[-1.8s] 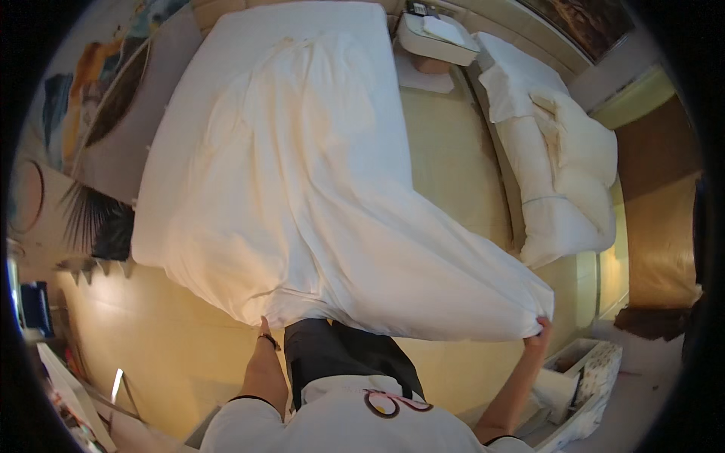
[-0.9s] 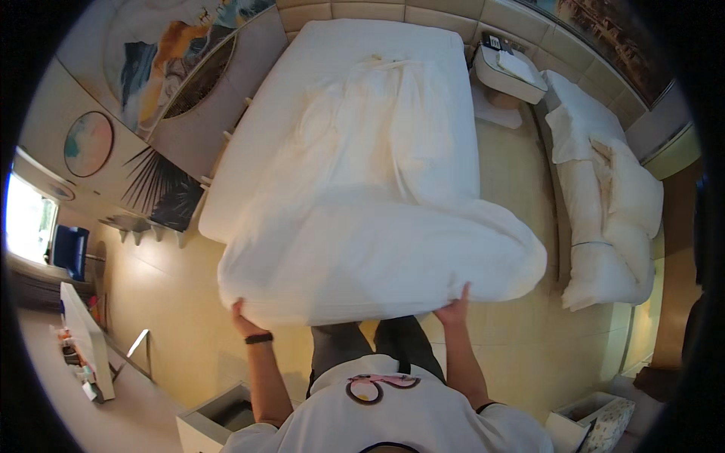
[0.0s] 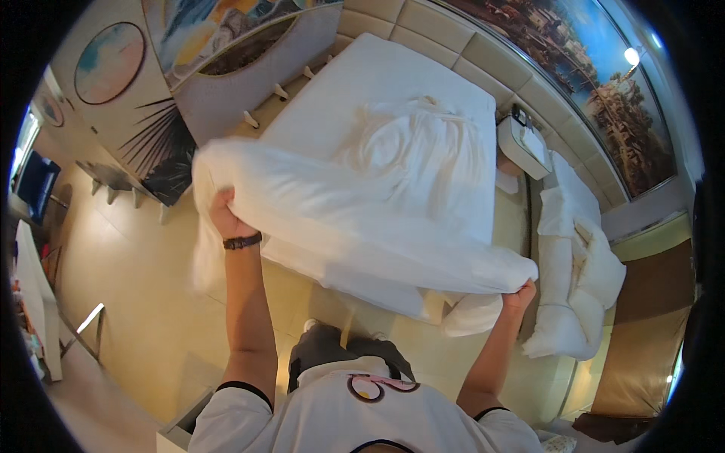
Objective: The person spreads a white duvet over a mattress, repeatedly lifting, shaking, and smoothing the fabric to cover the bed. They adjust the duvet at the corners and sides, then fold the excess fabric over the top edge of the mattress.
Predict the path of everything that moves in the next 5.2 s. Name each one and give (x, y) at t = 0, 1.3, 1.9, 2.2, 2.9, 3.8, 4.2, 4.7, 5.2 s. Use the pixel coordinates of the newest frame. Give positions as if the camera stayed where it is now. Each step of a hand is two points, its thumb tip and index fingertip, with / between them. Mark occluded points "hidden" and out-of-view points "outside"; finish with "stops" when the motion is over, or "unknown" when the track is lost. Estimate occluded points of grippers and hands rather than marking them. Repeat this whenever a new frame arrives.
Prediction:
white duvet with blue stripe and logo: (379, 210) (335, 162) (295, 139) (309, 146) (333, 142) (332, 89) (358, 111) (365, 102) (373, 94)
left hand: (232, 201)/(241, 179) (212, 191)/(221, 188) (185, 177)/(202, 180) (198, 197)/(208, 195) (255, 135)/(247, 141) (292, 92)/(295, 99) (268, 100)/(268, 103) (340, 95)/(339, 106) (337, 63)/(340, 70)
right hand: (521, 277)/(518, 264) (267, 222)/(260, 218) (231, 188)/(232, 183) (244, 186)/(249, 190) (208, 164)/(215, 164) (243, 111)/(248, 113) (292, 105)/(299, 112) (284, 89)/(289, 94) (298, 100)/(304, 105)

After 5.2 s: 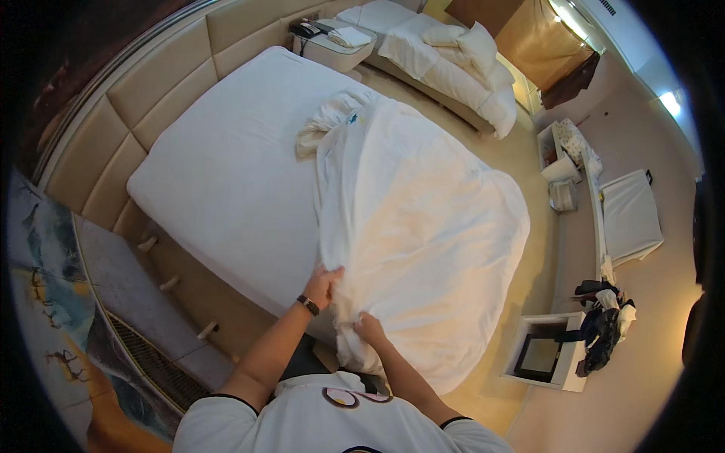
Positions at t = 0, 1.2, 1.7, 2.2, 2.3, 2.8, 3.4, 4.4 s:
white duvet with blue stripe and logo: (408, 226) (390, 232) (397, 219) (410, 209) (407, 207) (377, 176) (369, 172) (369, 187)
left hand: (340, 270)/(346, 267) (329, 280)/(321, 280) (297, 279)/(295, 275) (315, 268)/(322, 274) (324, 241)/(335, 245) (309, 210)/(312, 215) (298, 190)/(302, 196) (317, 242)/(313, 238)
right hand: (355, 325)/(357, 316) (361, 320)/(367, 326) (434, 306)/(439, 305) (345, 265)/(342, 259) (349, 264)/(346, 255) (318, 260)/(326, 242) (293, 261)/(302, 259) (326, 208)/(349, 204)

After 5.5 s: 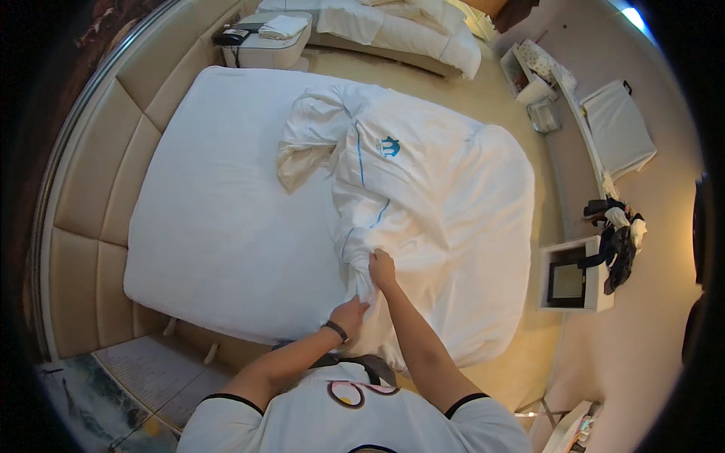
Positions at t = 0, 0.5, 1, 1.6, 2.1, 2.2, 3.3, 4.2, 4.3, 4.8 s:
white duvet with blue stripe and logo: (413, 215) (413, 217) (387, 222) (355, 229) (366, 239) (366, 246) (356, 248) (286, 235) (286, 238) (326, 240)
left hand: (367, 304)/(357, 305) (363, 312)/(353, 313) (309, 276)/(327, 277) (300, 354)/(306, 336) (258, 283)/(268, 276) (260, 297)/(258, 281) (161, 244)/(165, 238) (165, 267)/(169, 254) (154, 280)/(156, 265) (174, 320)/(171, 310)
right hand: (363, 256)/(371, 255) (360, 251)/(369, 245) (327, 351)/(325, 335) (300, 286)/(307, 271) (332, 308)/(328, 301) (346, 301)/(355, 290) (299, 304)/(299, 282) (223, 304)/(234, 290) (230, 293)/(240, 287) (246, 265)/(264, 270)

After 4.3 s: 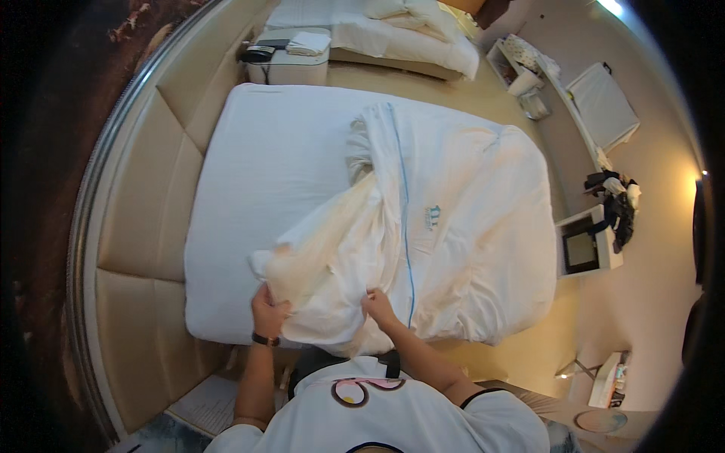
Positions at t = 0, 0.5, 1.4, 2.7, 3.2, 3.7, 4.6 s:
white duvet with blue stripe and logo: (431, 232) (444, 232) (455, 233) (391, 234) (343, 233) (362, 229) (356, 241)
left hand: (291, 300)/(287, 283) (332, 335)/(328, 325) (328, 327)/(320, 315) (273, 327)/(271, 312) (245, 348)/(243, 338) (272, 356)/(269, 342) (208, 344)/(207, 339)
right hand: (362, 297)/(365, 289) (353, 271)/(368, 273) (335, 262)/(336, 268) (292, 239)/(323, 230) (326, 229)/(326, 225) (320, 289)/(342, 274) (332, 270)/(338, 270)

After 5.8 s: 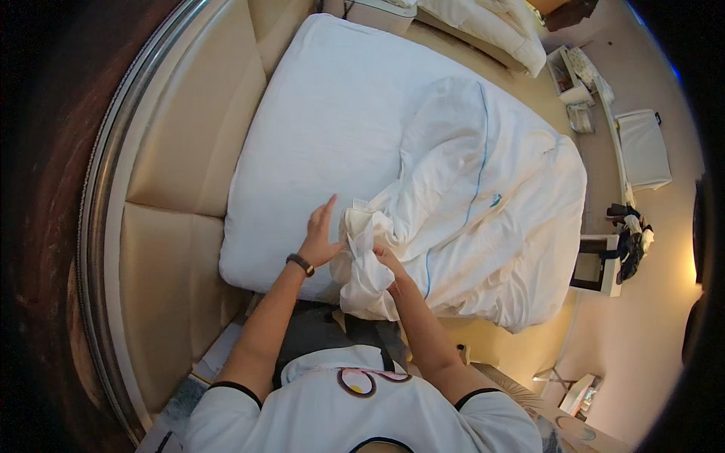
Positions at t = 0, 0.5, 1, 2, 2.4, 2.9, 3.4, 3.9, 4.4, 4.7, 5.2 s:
white duvet with blue stripe and logo: (476, 215) (496, 219) (465, 216) (446, 210) (453, 212) (456, 215) (488, 223) (496, 219) (494, 226) (489, 218) (489, 212)
left hand: (337, 234)/(334, 199) (366, 250)/(371, 229) (178, 201)/(194, 193) (259, 271)/(249, 278) (346, 340)/(327, 338) (322, 322)/(316, 306) (329, 298)/(312, 273) (354, 325)/(356, 313) (372, 328)/(380, 318) (367, 333)/(371, 327) (362, 333)/(360, 328)
right hand: (363, 256)/(357, 248) (387, 232)/(383, 229) (416, 293)/(404, 293) (401, 283)/(423, 280) (329, 236)/(342, 227) (361, 232)/(357, 226) (338, 255)/(332, 247) (411, 186)/(421, 171) (458, 256)/(457, 256) (449, 212)/(468, 198) (482, 212)/(482, 208)

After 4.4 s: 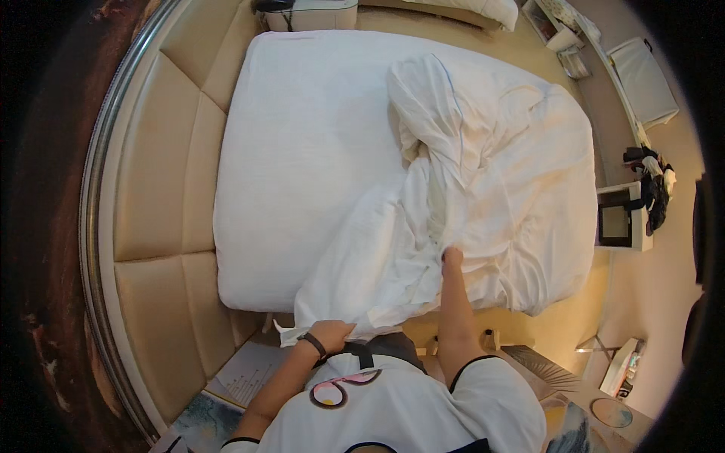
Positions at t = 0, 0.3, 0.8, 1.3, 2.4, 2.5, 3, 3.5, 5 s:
white duvet with blue stripe and logo: (470, 204) (453, 199) (452, 192) (453, 194) (454, 190) (457, 187) (437, 179) (268, 198) (394, 214)
left hand: (344, 339)/(353, 327) (340, 343)/(346, 336) (332, 345)/(332, 339) (336, 343)/(335, 339) (329, 340)/(329, 323) (323, 338)/(321, 315) (290, 341)/(283, 334) (187, 336)/(180, 331) (251, 313)/(245, 297)
right hand: (444, 243)/(446, 242) (413, 202)/(430, 181) (454, 192)/(454, 187) (436, 207)/(441, 201) (434, 183)/(434, 183) (469, 166)/(463, 161) (441, 146)/(434, 142) (198, 113)/(211, 98) (375, 327)/(371, 318)

